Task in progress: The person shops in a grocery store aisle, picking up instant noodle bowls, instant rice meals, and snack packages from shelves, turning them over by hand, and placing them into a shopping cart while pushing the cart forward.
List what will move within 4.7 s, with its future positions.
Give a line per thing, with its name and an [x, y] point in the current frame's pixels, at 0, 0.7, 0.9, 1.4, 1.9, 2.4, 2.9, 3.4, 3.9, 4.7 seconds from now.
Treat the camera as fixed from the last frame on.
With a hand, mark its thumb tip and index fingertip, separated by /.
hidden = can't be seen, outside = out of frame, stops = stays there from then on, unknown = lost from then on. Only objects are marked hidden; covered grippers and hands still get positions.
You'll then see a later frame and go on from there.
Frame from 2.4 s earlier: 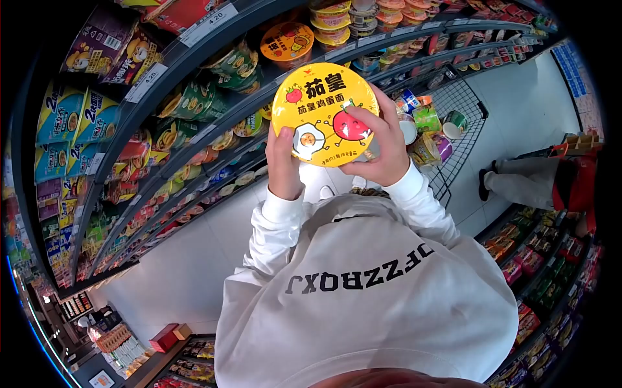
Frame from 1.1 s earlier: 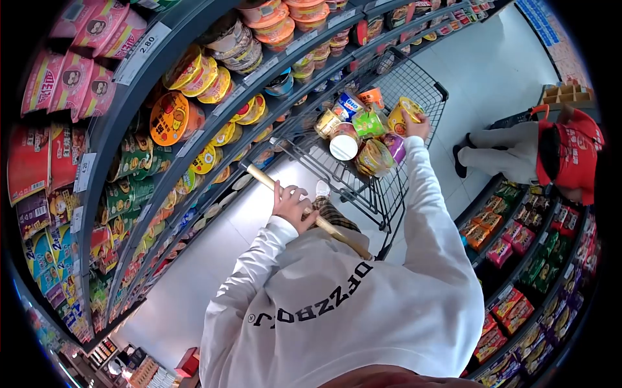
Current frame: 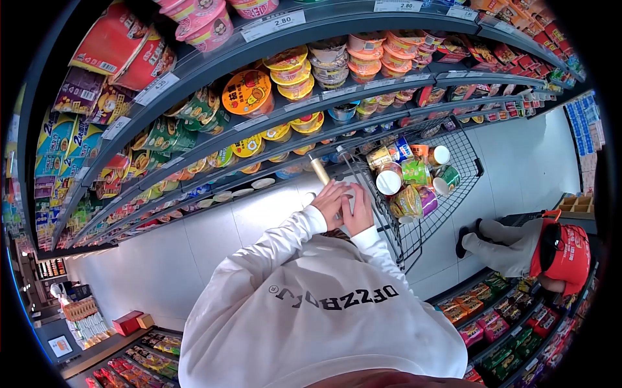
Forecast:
black wire shopping cart: [413, 184] [412, 179] [412, 174] [420, 157] stops
yellow mini noodle bowl: [286, 59] [286, 59] [286, 62] [288, 71] [271, 104] [263, 101] [254, 91] [250, 88] [237, 75] [223, 68]
left hand: [343, 218]/[350, 196] [286, 108]/[258, 85] [294, 80]/[256, 59] [303, 83]/[267, 59] [287, 139]/[249, 83] [286, 140]/[239, 80] [280, 141]/[235, 72] [277, 137]/[237, 70] [267, 118]/[218, 79] [249, 118]/[215, 79]
right hand: [344, 200]/[354, 184] [340, 194]/[343, 181] [342, 180]/[343, 171] [338, 153]/[334, 146] [311, 126]/[317, 82] [298, 130]/[304, 84] [289, 137]/[303, 79] [279, 141]/[301, 75] [271, 134]/[297, 70] [255, 124]/[284, 61]

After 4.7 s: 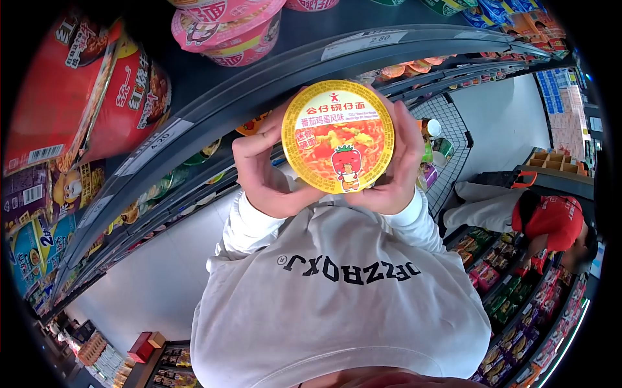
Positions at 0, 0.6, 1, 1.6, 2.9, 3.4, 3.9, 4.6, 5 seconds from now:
black wire shopping cart: [439, 155] [439, 155] [439, 155] [445, 162] [488, 162] [498, 153] [506, 151] [542, 116] [542, 116]
yellow mini noodle bowl: [338, 137] [376, 135] [404, 146] [442, 163] [465, 126] stops
green mini noodle bowl: hidden hidden hidden hidden outside outside outside [466, 6] [479, 65]
left hand: [340, 187]/[279, 128] [373, 164]/[353, 106] [393, 163]/[391, 119] [380, 210]/[374, 196] [420, 177]/[431, 161] [480, 134]/[491, 114] unknown
right hand: [343, 188]/[378, 101] [408, 153]/[401, 122] [406, 173]/[435, 130] [435, 167]/[446, 169] [432, 166]/[431, 166] [443, 156]/[441, 158] [423, 130]/[427, 118] [459, 112]/[461, 106] [523, 101]/[531, 57]

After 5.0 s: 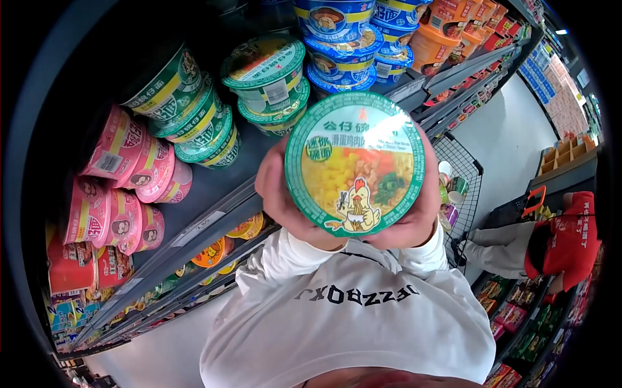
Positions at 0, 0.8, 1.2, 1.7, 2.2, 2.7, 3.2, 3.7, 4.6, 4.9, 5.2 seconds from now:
black wire shopping cart: [454, 199] [454, 199] [454, 199] [454, 199] [454, 199] [454, 199] [454, 199] [454, 199] [454, 199] [454, 199] [467, 186]
green mini noodle bowl: [355, 165] [374, 176] [379, 181] [383, 183] [379, 177] [365, 177] [369, 184] [383, 188] [457, 160] [497, 166] [476, 195]
left hand: [352, 190]/[261, 176] [369, 219]/[309, 168] [368, 218]/[313, 185] [366, 218]/[319, 199] [362, 215]/[318, 192] [358, 217]/[313, 190] [361, 222]/[316, 191] [372, 228]/[329, 192] [432, 178]/[405, 146] [420, 207]/[412, 192] [397, 255]/[392, 231]
right hand: [364, 222]/[391, 127] [368, 232]/[416, 132] [376, 251]/[416, 140] [387, 251]/[420, 135] [381, 230]/[416, 137] [371, 224]/[404, 136] [373, 234]/[406, 145] [380, 240]/[415, 147] [436, 197]/[460, 137] [440, 200]/[455, 180] [447, 215]/[458, 212]

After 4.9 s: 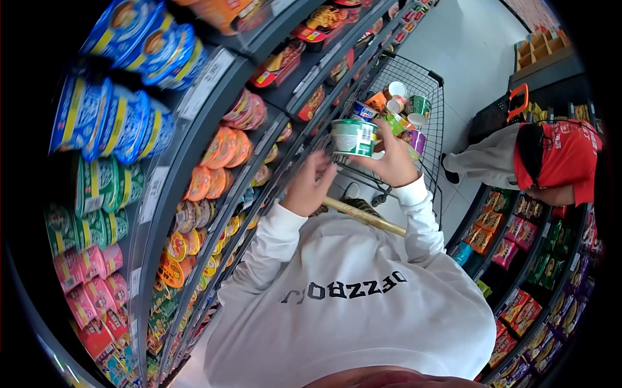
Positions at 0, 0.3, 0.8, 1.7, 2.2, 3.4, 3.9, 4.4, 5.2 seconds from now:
black wire shopping cart: [394, 136] [388, 132] [393, 131] [405, 121] [412, 104] [433, 56] [434, 55] [444, 48] [476, 20]
green mini noodle bowl: [354, 138] [401, 147] [416, 126] [445, 55] stops
small red instant rice cup: hidden hidden hidden outside outside outside outside outside [440, 16]
left hand: [333, 174]/[323, 155] [345, 217]/[334, 191] [336, 208]/[335, 196] [349, 172]/[350, 163] [364, 137]/[365, 132] [405, 80]/[409, 72] [386, 15]/[368, 1] outside [465, 31]/outside
right hand: [355, 158]/[373, 124] [402, 151]/[417, 142] [415, 129]/[431, 126] [389, 150]/[387, 150] [398, 121]/[395, 121] [430, 73]/[428, 75] [434, 66]/[433, 71] [435, 59]/[433, 59] [472, 29]/outside

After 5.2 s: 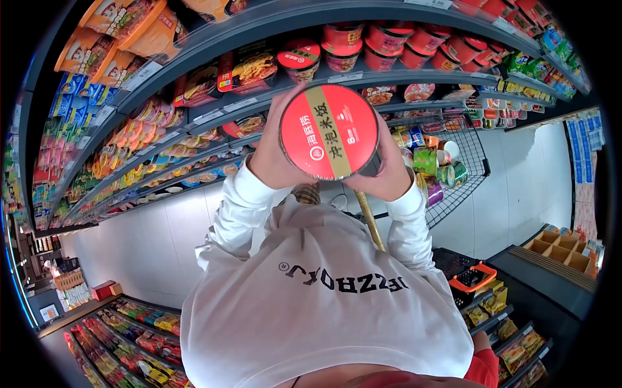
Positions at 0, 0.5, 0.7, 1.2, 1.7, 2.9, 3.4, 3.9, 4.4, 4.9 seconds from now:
black wire shopping cart: [432, 177] [432, 177] [432, 177] [432, 177] [432, 177] [432, 177] [417, 165] [425, 163] [427, 160] [430, 162]
small red instant rice cup: [329, 132] [341, 118] [321, 112] [317, 121] [319, 131] [341, 136] [437, 170] [452, 175] [455, 169] hidden
left hand: [332, 173]/[304, 84] [321, 154]/[304, 102] [286, 140]/[282, 97] [292, 152]/[282, 100] [325, 177]/[289, 111] [310, 113]/[334, 115] [348, 187]/[358, 171] [348, 188]/[362, 172] [349, 187]/[361, 173] [357, 185]/[367, 172]
right hand: [341, 179]/[358, 103] [320, 162]/[375, 110] [314, 161]/[361, 125] [316, 171]/[357, 147] [319, 180]/[360, 159] [340, 163]/[379, 106] [426, 177]/[456, 168] [444, 176]/[466, 181] [448, 175]/[463, 172] [417, 159]/[416, 152]

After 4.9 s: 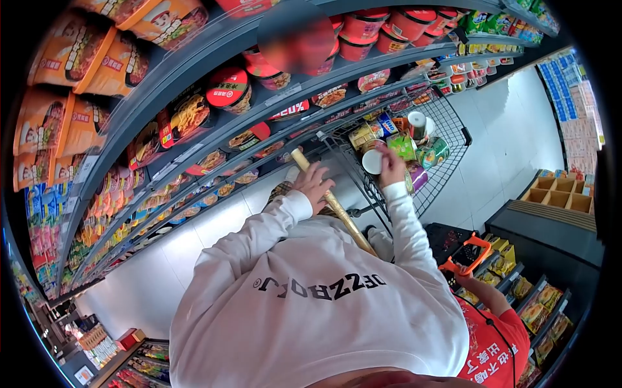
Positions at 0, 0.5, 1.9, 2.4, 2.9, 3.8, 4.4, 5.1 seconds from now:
black wire shopping cart: [397, 160] [405, 163] [448, 123] [466, 124] [475, 124] [503, 113] stops
large red braised pork rice tub: hidden hidden hidden outside outside outside [457, 29] [452, 44]
left hand: [324, 202]/[331, 186] [334, 189]/[343, 172] [396, 156]/[413, 144] [416, 143]/[427, 137] [440, 22]/outside unknown
right hand: [383, 156]/[381, 149] [335, 194]/[345, 176] [411, 156]/[416, 154] [423, 149]/[427, 147] [426, 142]/[430, 137] [450, 100]/[451, 83] [507, 41]/[495, 19] [501, 41]/[475, 24]

